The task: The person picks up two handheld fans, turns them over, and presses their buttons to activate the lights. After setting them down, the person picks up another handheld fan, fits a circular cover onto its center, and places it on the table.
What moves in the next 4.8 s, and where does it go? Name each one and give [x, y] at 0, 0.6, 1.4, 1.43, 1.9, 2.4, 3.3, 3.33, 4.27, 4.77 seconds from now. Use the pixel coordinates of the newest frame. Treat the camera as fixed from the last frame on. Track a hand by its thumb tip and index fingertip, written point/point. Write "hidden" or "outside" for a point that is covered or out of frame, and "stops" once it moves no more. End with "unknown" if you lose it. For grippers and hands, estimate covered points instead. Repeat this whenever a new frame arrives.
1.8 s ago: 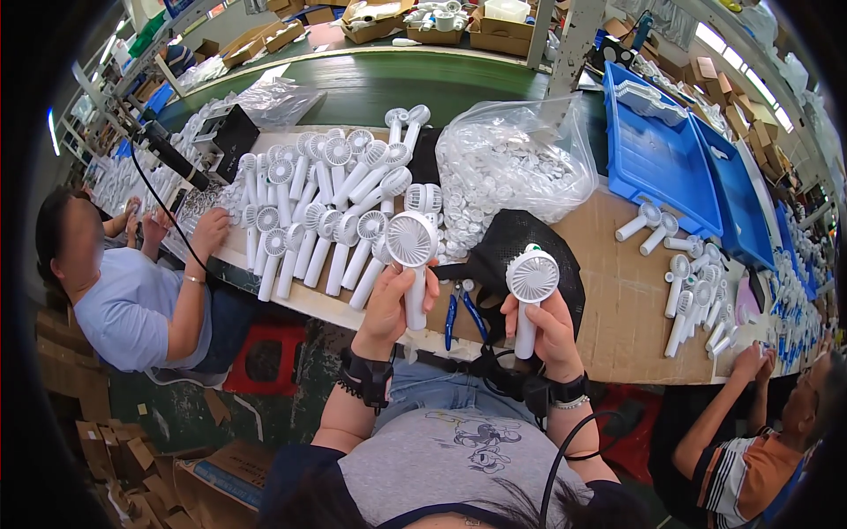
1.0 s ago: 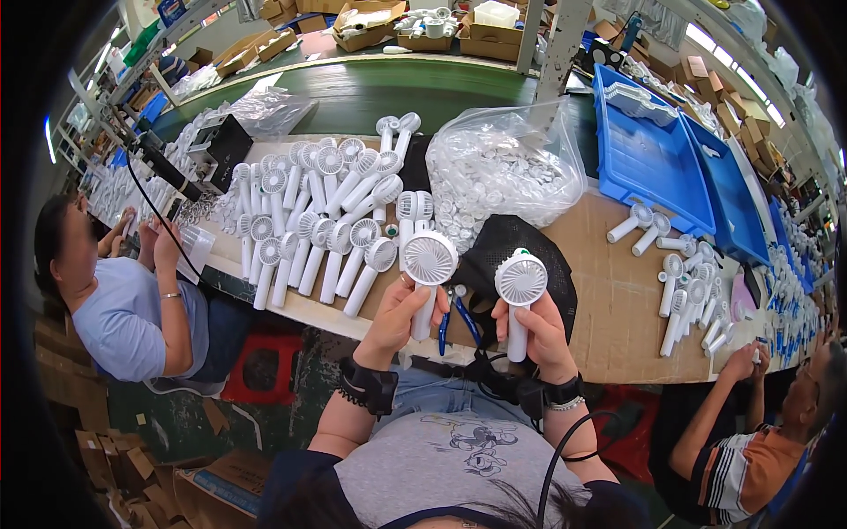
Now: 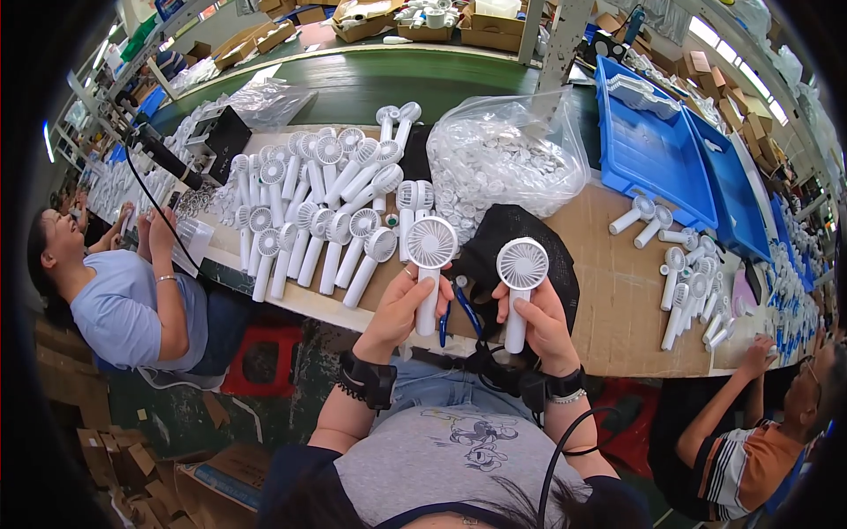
white handheld fan: [430, 264] [437, 262] [435, 258] [428, 256] [219, 236] [229, 232] [213, 247] stops
white handheld fan: [520, 283] [528, 279] [460, 258] [452, 258] [232, 223] [241, 226] [227, 239] stops
left hand: [430, 279]/[447, 267] [442, 281]/[451, 265] [469, 301]/[451, 254] [461, 300]/[444, 254] [242, 249]/[227, 242] [245, 244]/[229, 236] [238, 239]/[222, 230] [239, 238]/[223, 229] [288, 257]/[279, 228] [311, 274]/[304, 235]
right hand: [519, 300]/[513, 269] [521, 296]/[520, 264] [465, 291]/[471, 242] [460, 293]/[464, 243] [562, 368]/[527, 328] [582, 417]/[568, 388] [662, 340]/[664, 341] [669, 341]/[671, 340] outside/[513, 520] outside

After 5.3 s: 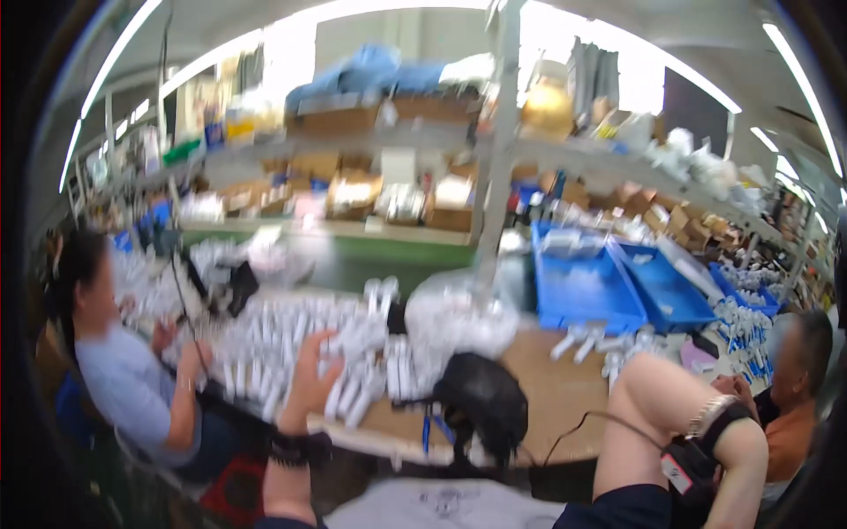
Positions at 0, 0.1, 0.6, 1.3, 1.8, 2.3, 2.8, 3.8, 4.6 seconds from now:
white handheld fan: [568, 341] [568, 341] [568, 341] [568, 341] [568, 341] [568, 336] [568, 339] [427, 356] [413, 355]
white handheld fan: [588, 344] [588, 344] [588, 344] [588, 344] [588, 344] [590, 335] [586, 338] [455, 333] [465, 340]
left hand: [335, 362]/[333, 335] [350, 361]/[345, 336] [403, 386]/[404, 361] [428, 423]/[429, 400] [412, 435]/[412, 412] [422, 436]/[424, 417] [426, 434]/[429, 414] [435, 381]/[442, 372] [421, 381]/[430, 370]

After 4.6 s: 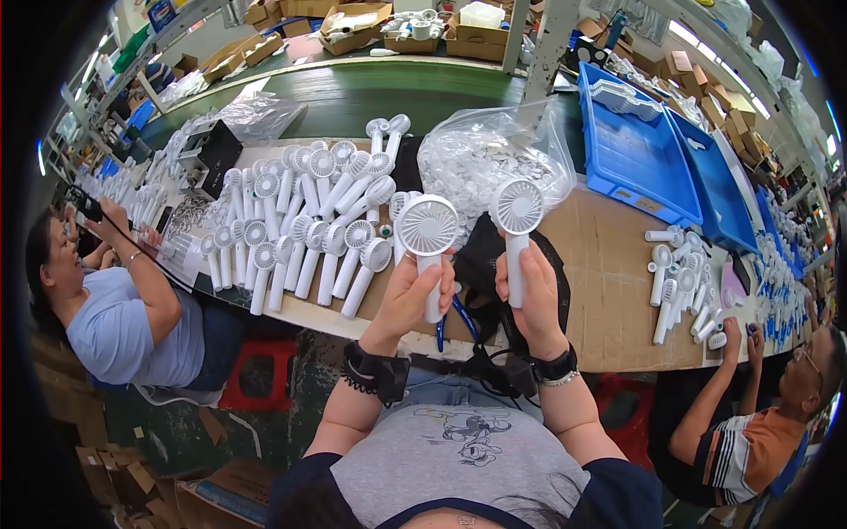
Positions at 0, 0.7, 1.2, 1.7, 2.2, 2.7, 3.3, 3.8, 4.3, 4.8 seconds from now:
white handheld fan: [427, 245] [433, 252] [429, 252] [424, 252] [420, 255] [419, 271] [408, 320] [395, 378] [409, 384] [370, 387]
white handheld fan: [516, 226] [524, 237] [519, 241] [502, 248] [498, 249] [497, 273] [483, 368] [469, 469] [488, 463] [449, 458]
right hand: [524, 251]/[502, 235] [520, 257]/[499, 247] [516, 260]/[496, 251] [514, 260]/[493, 250] [513, 262]/[492, 252] [507, 273]/[491, 256] [510, 308]/[495, 285] [516, 325]/[501, 302] [525, 328]/[510, 303] [540, 332]/[507, 314]

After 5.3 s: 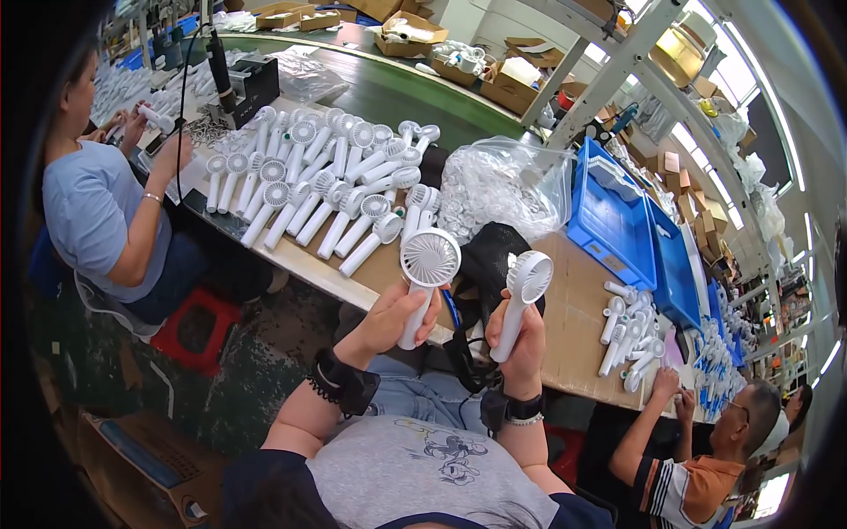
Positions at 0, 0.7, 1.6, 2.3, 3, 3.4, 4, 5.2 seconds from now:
white handheld fan: [426, 275] [408, 271] [440, 249] [429, 237] [430, 237] [429, 232] [437, 239] [435, 179]
white handheld fan: [524, 292] [500, 282] [501, 269] [488, 253] [489, 255] [483, 251] [489, 245] [448, 175]
left hand: [423, 291]/[444, 287] [405, 288]/[427, 283] [438, 261]/[451, 259] [429, 248]/[441, 250] [430, 249]/[443, 249] [433, 246]/[440, 250] [440, 257]/[447, 257] [452, 213]/[438, 175]
right hand: [531, 305]/[503, 291] [508, 296]/[480, 279] [504, 279]/[482, 271] [492, 266]/[473, 261] [497, 267]/[472, 263] [493, 259]/[466, 259] [495, 259]/[473, 258] [470, 265]/[474, 230]

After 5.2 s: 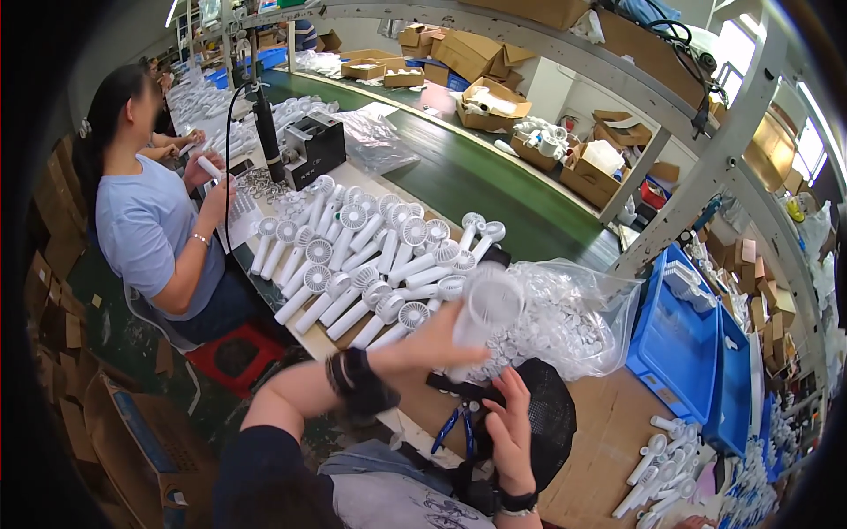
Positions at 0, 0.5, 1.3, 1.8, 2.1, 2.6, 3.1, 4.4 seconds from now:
white handheld fan: [476, 307] [469, 189] [511, 138] hidden hidden hidden hidden [449, 200]
white handheld fan: [492, 304] [482, 196] [525, 146] hidden hidden hidden hidden [461, 204]
left hand: [486, 351]/[483, 299] [480, 218]/[457, 187] [516, 170]/[496, 138] [536, 144]/[530, 104] [519, 138]/[506, 96] [523, 147]/[526, 101] [529, 122]/[525, 76] [464, 226]/[435, 188]
right hand: [489, 415]/[506, 374] [576, 440]/[579, 422] [385, 468]/[388, 424] [377, 444]/[387, 412] [380, 452]/[381, 452] [649, 467]/[590, 484] unknown

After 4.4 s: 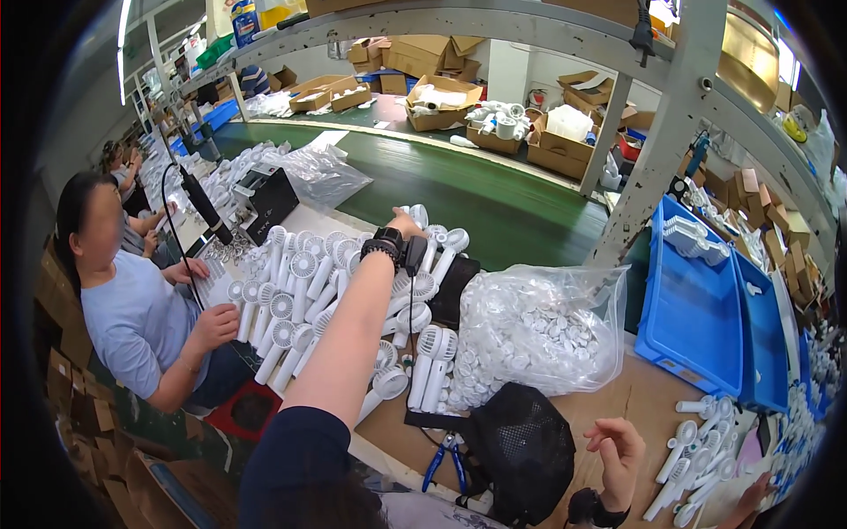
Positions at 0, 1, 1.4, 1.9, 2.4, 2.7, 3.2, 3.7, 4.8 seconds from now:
white handheld fan: [667, 484] [667, 484] [667, 484] [680, 468] [577, 427] [457, 414] [464, 427] [460, 422] [455, 424]
white handheld fan: hidden [696, 478] [696, 478] [697, 469] [583, 504] [489, 492] [511, 469] [511, 462] [506, 460]
left hand: [428, 240]/[391, 207] [426, 235]/[437, 190] [405, 379]/[450, 337] [408, 428]/[447, 393] [507, 472]/[532, 445] [483, 434]/[503, 415] [459, 435]/[471, 416] [457, 436]/[470, 407] [453, 438]/[460, 405]
right hand: [601, 438]/[598, 423] [659, 451]/[666, 441] [658, 486]/[688, 480] [665, 490]/[693, 473] [584, 473]/[600, 451] [507, 461]/[515, 439] [515, 461]/[524, 422] [515, 454]/[539, 414] [516, 451]/[540, 412]

